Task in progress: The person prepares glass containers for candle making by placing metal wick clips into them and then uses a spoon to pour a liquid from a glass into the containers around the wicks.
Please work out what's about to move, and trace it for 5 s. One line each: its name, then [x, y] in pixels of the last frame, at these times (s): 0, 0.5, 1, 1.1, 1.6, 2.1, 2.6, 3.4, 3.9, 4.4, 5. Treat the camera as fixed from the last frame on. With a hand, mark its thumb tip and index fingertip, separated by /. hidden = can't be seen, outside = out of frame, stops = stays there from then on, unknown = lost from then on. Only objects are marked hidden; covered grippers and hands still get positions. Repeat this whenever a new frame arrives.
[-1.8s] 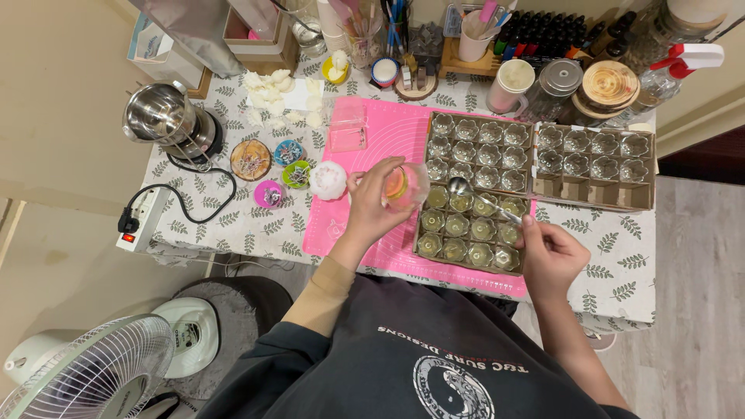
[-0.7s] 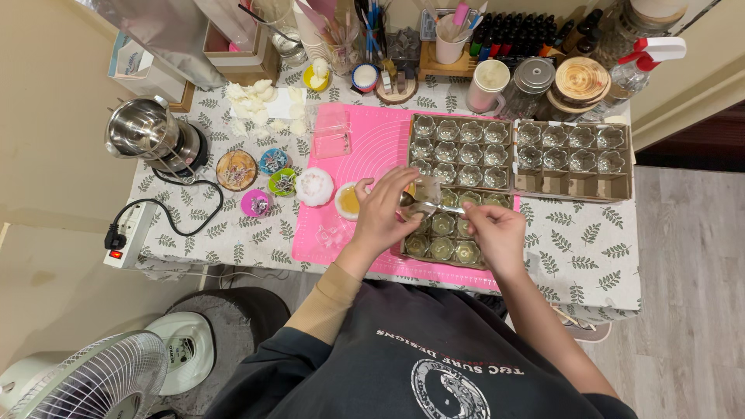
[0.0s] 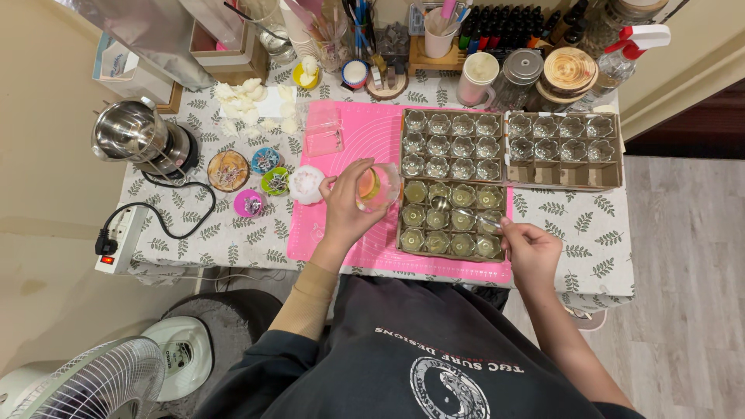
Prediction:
glass cup of melted wax: [376, 186] [371, 184] [370, 184] [370, 184] [377, 188] [416, 193] [421, 199] [416, 192] [409, 186] [393, 186] [401, 189]
long metal spoon: [473, 216] [469, 225] [464, 224] [462, 224] [464, 221] [443, 203] [439, 205] [477, 214] [506, 236] [495, 245] [491, 243]
left hand: [386, 208]/[370, 164] [384, 205]/[363, 162] [382, 205]/[361, 162] [382, 205]/[362, 162] [390, 209]/[371, 166] [419, 215]/[413, 170] [421, 216]/[426, 179] [422, 217]/[417, 168] [415, 214]/[408, 165] [402, 212]/[391, 163] [410, 214]/[400, 166]
right hand: [505, 222]/[500, 232] [495, 230]/[491, 238] [484, 230]/[486, 234] [481, 231]/[485, 234] [484, 229]/[489, 234] [470, 210]/[474, 213] [454, 205]/[456, 211] [510, 223]/[502, 233] [533, 249]/[526, 257] [518, 257]/[517, 261] [504, 255]/[510, 260]

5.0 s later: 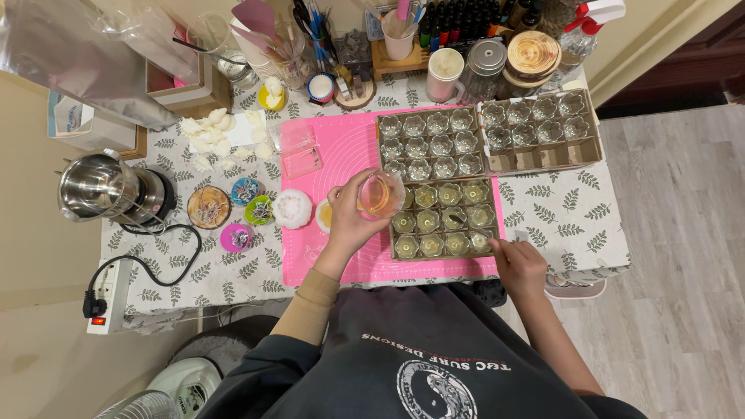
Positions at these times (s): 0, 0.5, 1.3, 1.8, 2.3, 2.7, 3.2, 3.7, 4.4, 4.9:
glass cup of melted wax: [380, 196] [411, 195] [432, 202] [416, 198] [401, 196] [390, 197] [380, 202] [379, 205] stops
long metal spoon: [477, 232] [478, 208] [450, 210] [464, 207] [507, 217] [505, 222] [495, 226] [498, 221] [404, 208] [407, 205]
left hand: [393, 218]/[374, 173] [417, 218]/[407, 171] [428, 223]/[433, 185] [421, 221]/[413, 177] [410, 220]/[394, 174] [402, 222]/[381, 176] [394, 225]/[370, 180] [394, 226]/[371, 183] [391, 226]/[376, 185] [387, 223]/[380, 189]
right hand: [492, 241]/[498, 244] [514, 219]/[513, 225] [464, 204]/[461, 218] [499, 210]/[493, 218] [534, 225]/[528, 234] [533, 229]/[528, 238] [520, 234]/[522, 237] [526, 227]/[526, 234] [415, 204]/[423, 209] [419, 199]/[418, 210]

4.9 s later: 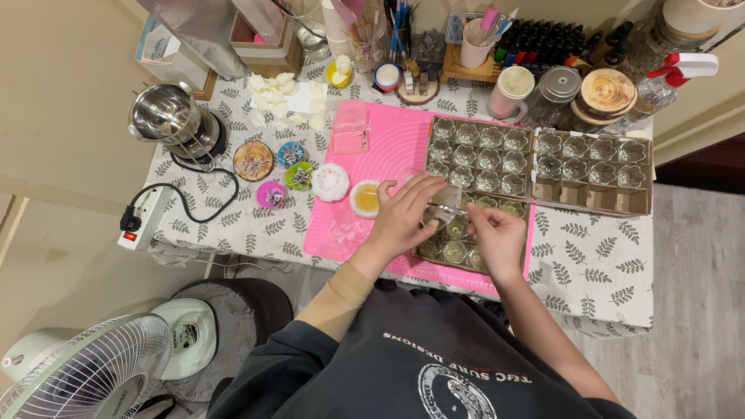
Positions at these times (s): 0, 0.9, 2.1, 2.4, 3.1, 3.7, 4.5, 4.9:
glass cup of melted wax: [439, 204] [399, 188] [381, 186] [390, 190] [432, 210] [434, 206] [397, 191] [390, 185]
long metal spoon: [456, 209] [480, 238] [463, 257] [472, 247] [450, 219] [455, 223] [492, 255] [485, 263]
left hand: [434, 221]/[441, 185] [411, 211]/[395, 166] [392, 212]/[381, 164] [398, 215]/[390, 167] [429, 232]/[434, 191] [429, 229]/[438, 189] [407, 217]/[395, 169] [404, 208]/[388, 162]
right hand: [470, 207]/[466, 218] [511, 244]/[505, 255] [473, 268]/[479, 270] [496, 262]/[494, 264] [465, 221]/[471, 228] [476, 223]/[471, 237] [520, 265]/[512, 279] [509, 273]/[505, 278]

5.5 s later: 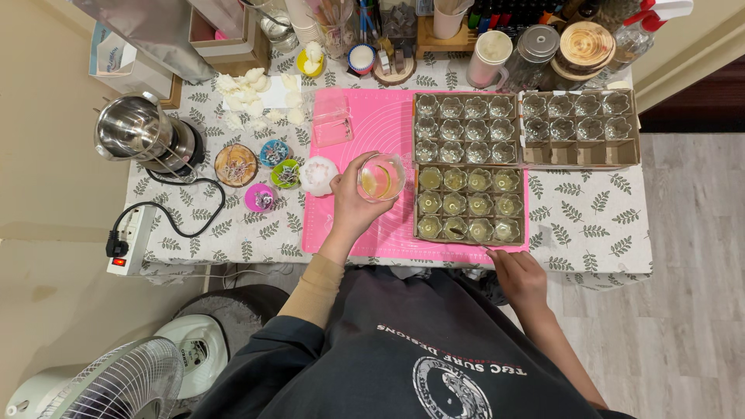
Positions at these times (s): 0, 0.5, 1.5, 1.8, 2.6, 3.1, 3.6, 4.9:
glass cup of melted wax: [380, 178] [416, 188] [439, 191] [442, 192] [439, 181] [430, 182] [429, 183] [463, 192]
long metal spoon: [477, 242] [484, 213] [464, 202] [485, 208] [511, 240] [510, 244] [508, 241] [476, 194]
left hand: [396, 200]/[373, 156] [422, 211]/[414, 164] [435, 216]/[437, 174] [441, 216]/[441, 170] [442, 209]/[439, 159] [434, 208]/[429, 158] [434, 209]/[428, 158] [454, 210]/[467, 171]
right hand: [492, 253]/[497, 252] [523, 219]/[523, 227] [484, 197]/[478, 210] [521, 209]/[512, 222] [544, 250]/[533, 259] [533, 256]/[532, 260] [522, 251]/[528, 251] [493, 192]/[496, 199]

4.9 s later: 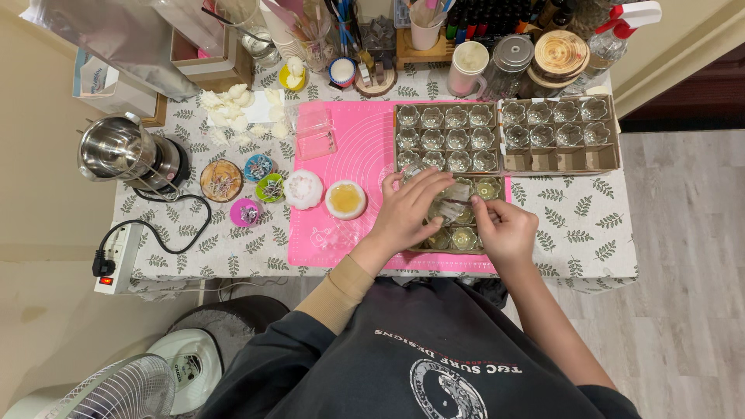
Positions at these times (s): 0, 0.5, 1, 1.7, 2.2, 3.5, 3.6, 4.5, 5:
glass cup of melted wax: [446, 200] [450, 199] [446, 189] [427, 175] [430, 176] [469, 202] [470, 203] [444, 189] [425, 181]
long metal spoon: [460, 201] [473, 211] [520, 230] [514, 261] [512, 262] [482, 212] [481, 212] [512, 223] [523, 256]
left hand: [439, 219]/[448, 180] [445, 222]/[451, 176] [450, 217]/[448, 165] [437, 202]/[423, 149] [440, 203]/[427, 150] [463, 222]/[475, 182] [462, 224]/[477, 185] [446, 216]/[445, 166] [429, 211]/[427, 159]
right hand: [476, 199]/[480, 206] [501, 210]/[495, 227] [556, 240]/[545, 252] [540, 275]/[532, 281] [528, 275]/[534, 278] [498, 215]/[503, 224] [497, 213]/[501, 220] [547, 238]/[535, 249] [550, 272]/[540, 281]

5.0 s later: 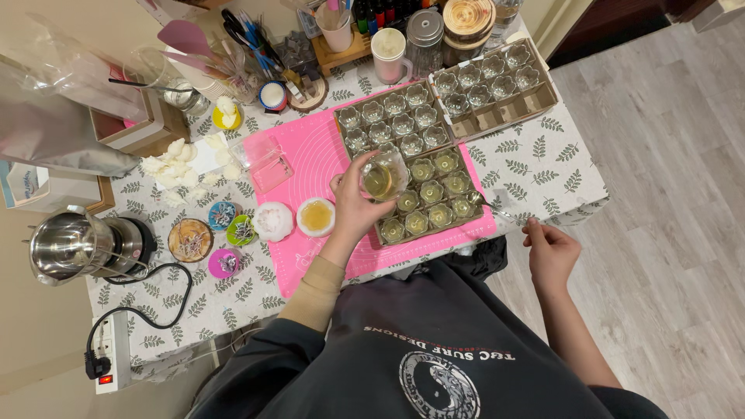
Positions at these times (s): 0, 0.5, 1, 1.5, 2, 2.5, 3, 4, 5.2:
glass cup of melted wax: [382, 176] [377, 181] [379, 182] [395, 185] [418, 190] [418, 192] [402, 187] [375, 184] [385, 188]
long metal spoon: [502, 213] [499, 214] [491, 213] [506, 199] [444, 201] [432, 199] [449, 196] [492, 212] [442, 186]
left hand: [397, 203]/[376, 155] [392, 205]/[367, 159] [392, 208]/[370, 159] [405, 210]/[389, 161] [422, 215]/[416, 171] [416, 215]/[418, 174] [410, 213]/[396, 164] [390, 208]/[366, 162] [396, 212]/[377, 166]
right hand: [531, 220]/[524, 231] [523, 222]/[521, 230] [507, 224]/[513, 230] [539, 208]/[535, 218] [465, 201]/[468, 208] [448, 193]/[447, 206] [484, 197]/[479, 209] [516, 217]/[512, 224] [482, 190]/[483, 196]

